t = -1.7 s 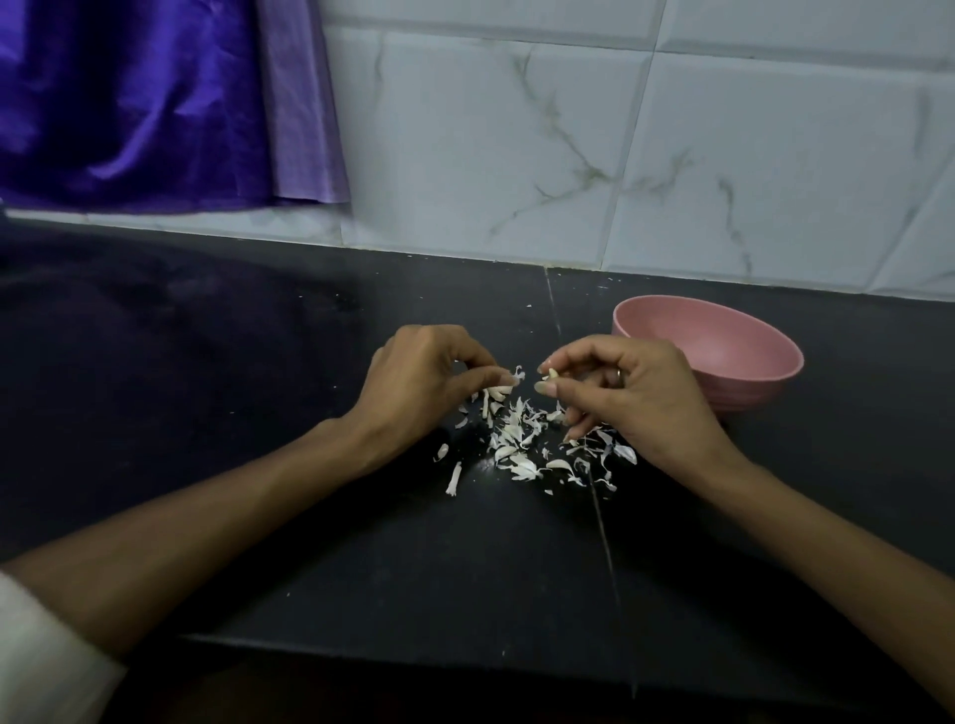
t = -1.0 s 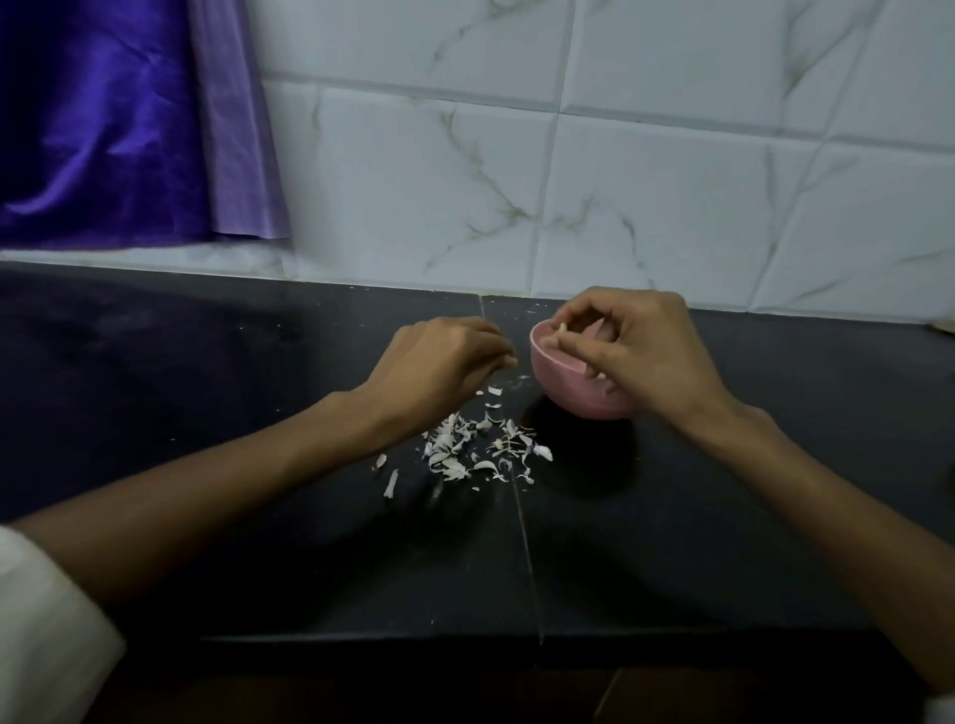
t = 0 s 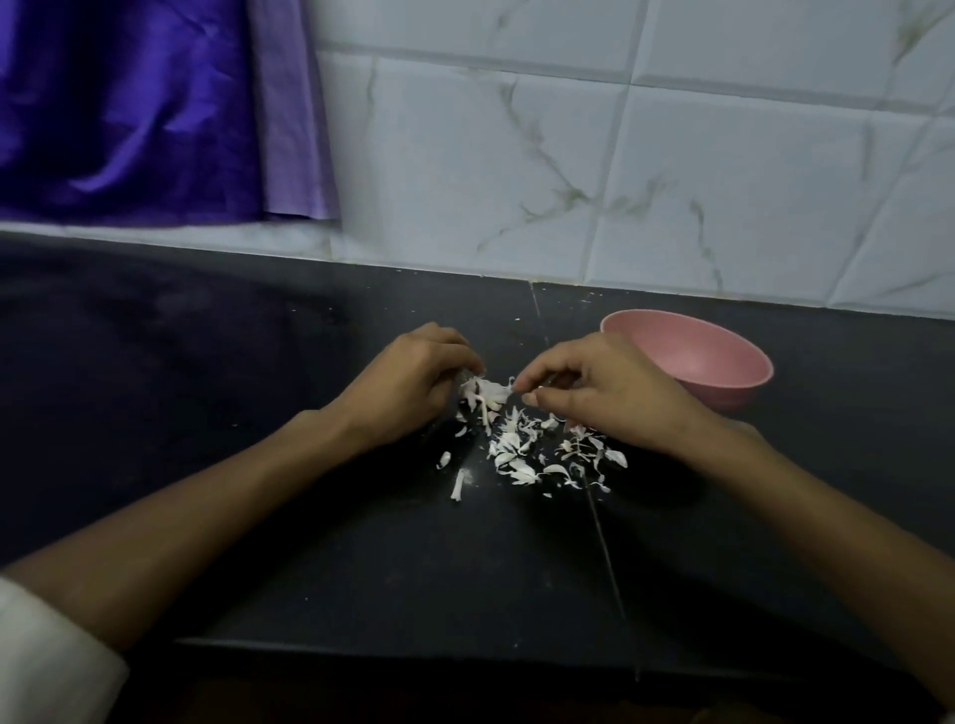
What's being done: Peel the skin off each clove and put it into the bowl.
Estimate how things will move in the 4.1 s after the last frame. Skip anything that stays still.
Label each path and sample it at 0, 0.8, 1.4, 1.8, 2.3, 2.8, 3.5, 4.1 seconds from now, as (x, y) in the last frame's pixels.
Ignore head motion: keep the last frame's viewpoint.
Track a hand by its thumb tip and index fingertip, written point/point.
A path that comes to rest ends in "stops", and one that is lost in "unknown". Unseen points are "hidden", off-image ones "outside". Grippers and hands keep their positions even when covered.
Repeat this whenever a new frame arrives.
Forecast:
garlic clove: hidden (517, 378) (519, 393) (521, 397) (522, 403) (521, 388) (528, 379) (523, 385)
left hand: (452, 374)/(478, 375) (497, 376)/(504, 365) (510, 395)/(507, 387) (520, 398)/(509, 397) (522, 394)/(508, 394) (522, 370)/(507, 378) (520, 383)/(501, 357) (527, 383)/(516, 379)

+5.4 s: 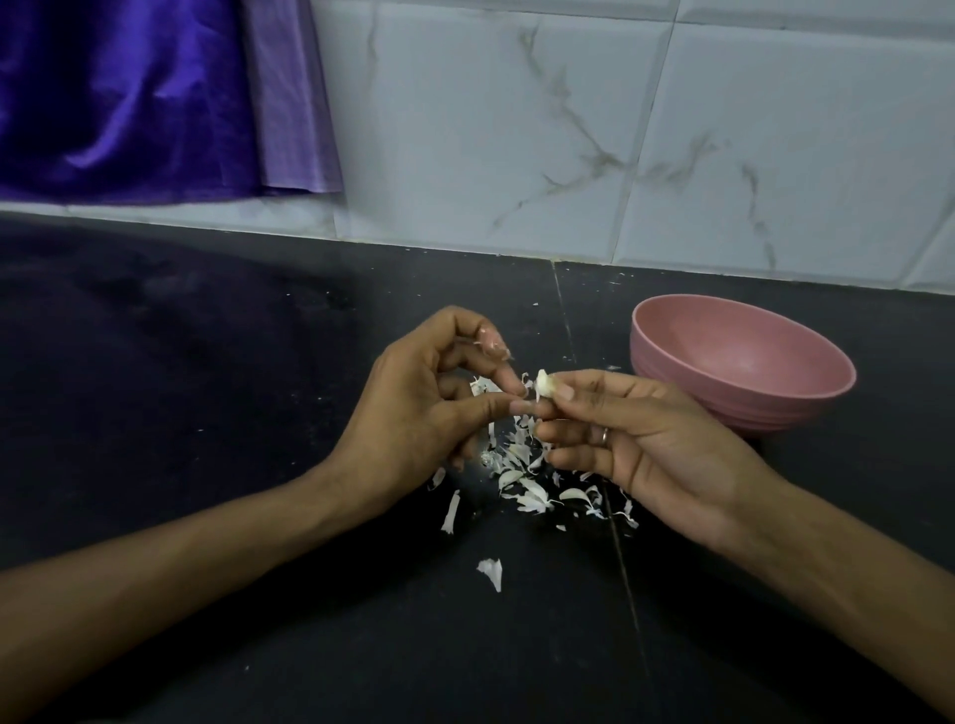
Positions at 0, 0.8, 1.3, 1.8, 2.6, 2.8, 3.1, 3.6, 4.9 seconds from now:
left hand: (528, 397)/(506, 359) (538, 401)/(531, 397) (536, 402)/(525, 400) (522, 404)/(520, 397) (529, 395)/(518, 392) (526, 389)/(519, 389) (530, 392)/(523, 391) (535, 399)/(536, 398) (526, 402)/(534, 398)
right hand: (557, 394)/(531, 392) (557, 403)/(535, 401) (560, 395)/(530, 393) (556, 394)/(531, 408) (547, 411)/(543, 423) (554, 394)/(548, 405) (554, 401)/(560, 402) (551, 403)/(532, 404) (543, 400)/(532, 402)

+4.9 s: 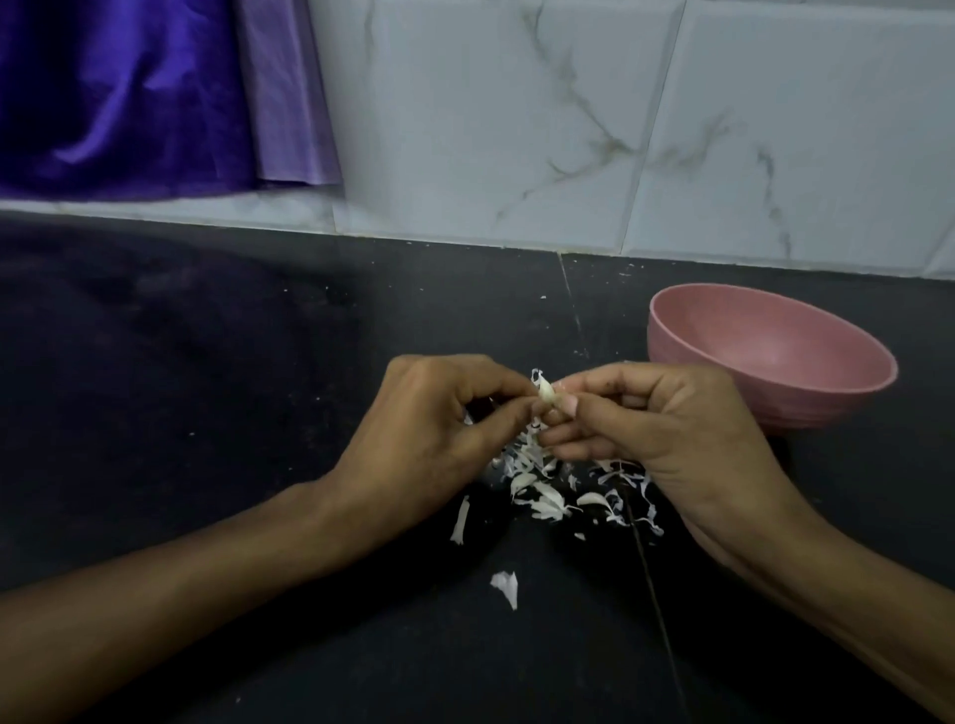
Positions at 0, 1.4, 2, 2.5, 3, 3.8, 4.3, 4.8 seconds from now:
left hand: (540, 401)/(548, 396) (562, 419)/(529, 315) (545, 403)/(516, 342) (560, 413)/(531, 370) (541, 380)/(540, 365) (531, 380)/(540, 389) (539, 394)/(543, 397) (530, 389)/(552, 389)

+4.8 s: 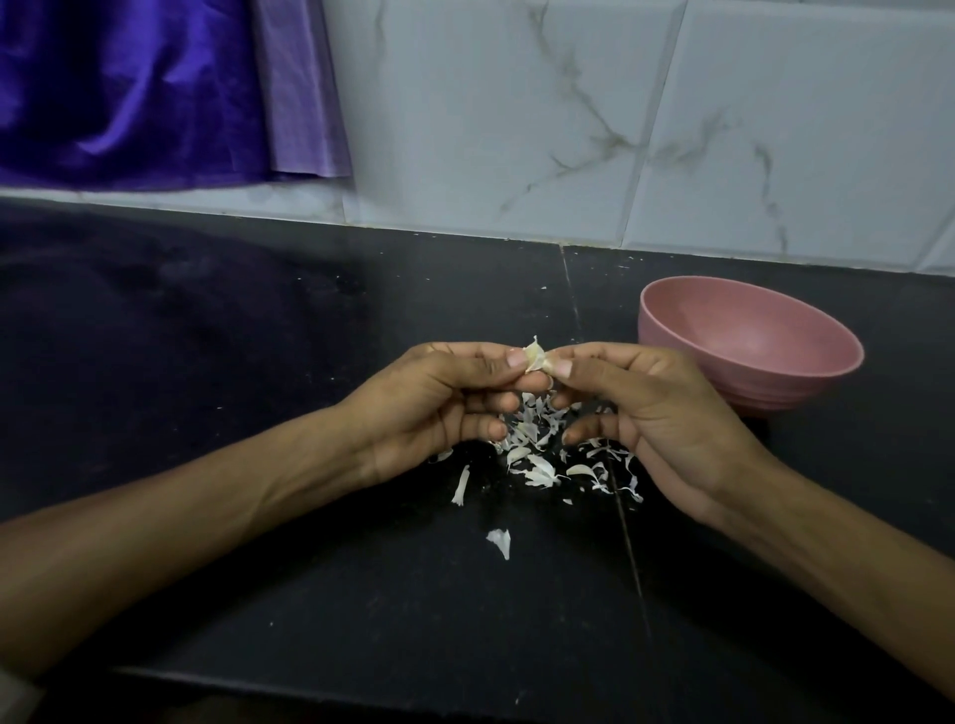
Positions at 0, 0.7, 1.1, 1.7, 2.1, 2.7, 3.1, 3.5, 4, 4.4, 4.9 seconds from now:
garlic clove: (536, 357) (542, 371) (542, 375) (541, 382) (535, 377) (539, 375) (538, 381) (519, 357) (500, 336) (515, 349) (534, 371)
left hand: (525, 370)/(546, 370) (533, 376)/(532, 376) (536, 379)/(531, 377) (535, 387)/(536, 391) (521, 386)/(537, 389) (536, 394)/(546, 355) (538, 389)/(527, 383) (519, 356)/(530, 364) (504, 329)/(516, 341) (520, 346)/(522, 368) (537, 368)/(539, 395)
right hand: (559, 369)/(531, 371) (547, 381)/(546, 378) (554, 375)/(544, 377) (549, 384)/(543, 390) (554, 383)/(543, 383) (555, 375)/(545, 380) (540, 394)/(532, 392) (548, 378)/(537, 381) (547, 383)/(541, 387) (546, 397)/(552, 383) (535, 400)/(541, 382)

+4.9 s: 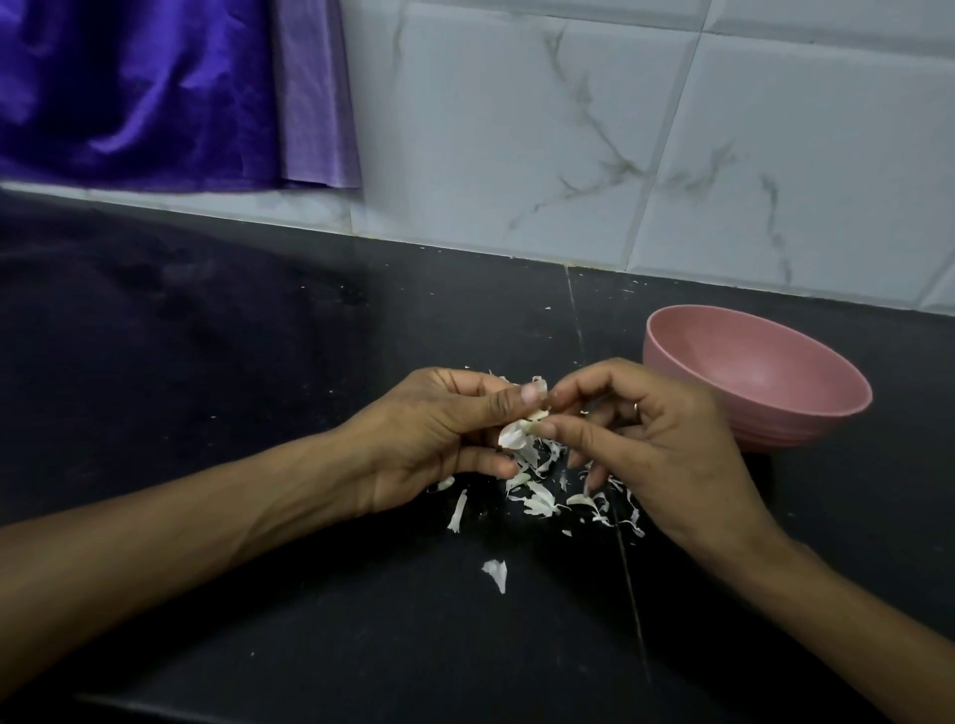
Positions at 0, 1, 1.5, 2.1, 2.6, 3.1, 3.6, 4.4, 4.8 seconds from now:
garlic clove: (539, 397) (542, 401) (537, 403) (541, 385) (545, 375) (526, 350) (524, 362) (548, 399) (551, 413)
left hand: (542, 395)/(543, 421) (547, 401)/(548, 423) (542, 413)/(551, 422) (540, 404)/(558, 407) (547, 390)/(562, 402) (533, 365)/(542, 379) (525, 377)/(522, 373) (545, 410)/(536, 408) (550, 425)/(540, 428)
right hand: (539, 428)/(545, 409) (537, 419)/(546, 416) (562, 407)/(564, 400) (549, 409)/(559, 403) (547, 419)/(558, 413) (531, 432)/(550, 426) (571, 406)/(557, 396) (561, 410)/(560, 390) (543, 428)/(536, 400)

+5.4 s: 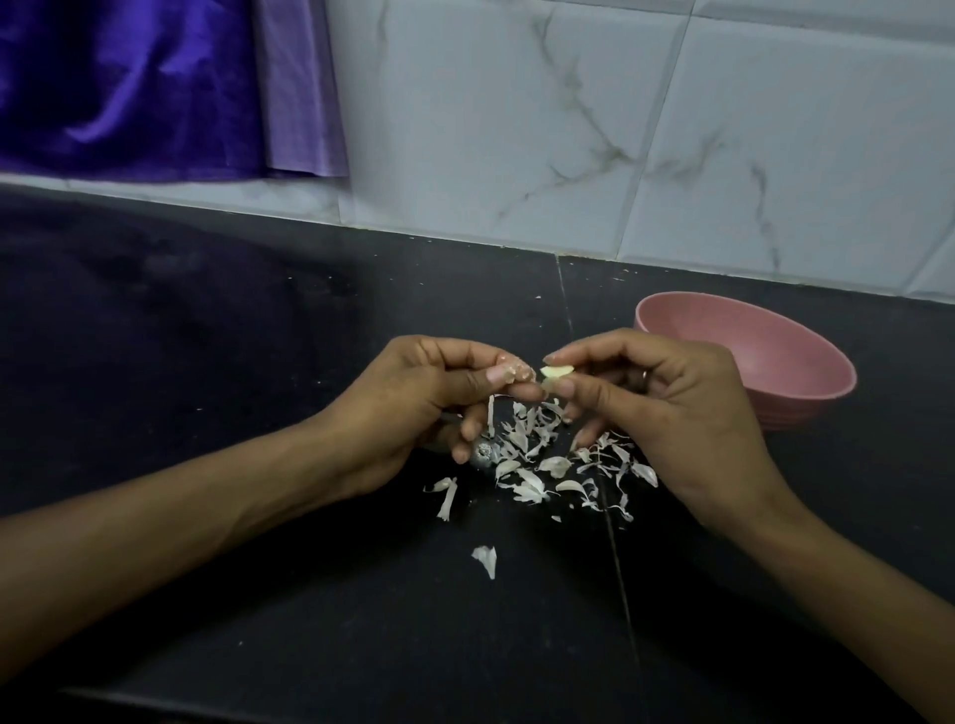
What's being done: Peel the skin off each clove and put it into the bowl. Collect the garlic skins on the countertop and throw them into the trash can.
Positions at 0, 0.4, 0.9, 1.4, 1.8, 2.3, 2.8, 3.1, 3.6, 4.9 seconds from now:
garlic clove: (557, 372) (557, 371) (549, 381) (539, 390) (536, 393) (541, 376) (547, 375) (553, 377) (569, 381) hidden
left hand: (519, 377)/(531, 385) (530, 395)/(508, 392) (533, 382)/(533, 367) (531, 380)/(520, 381) (534, 368)/(519, 382) (533, 382)/(528, 357) (504, 371)/(501, 365) (514, 366)/(498, 368) (520, 357)/(471, 374) (496, 388)/(499, 372)
right hand: (559, 387)/(553, 363) (556, 389)/(549, 364) (550, 407)/(542, 380) (547, 407)/(527, 398) (541, 406)/(525, 401) (556, 387)/(537, 381) (551, 389)/(547, 375) (556, 380)/(554, 375) (576, 369)/(585, 394) (737, 514)/(710, 452)

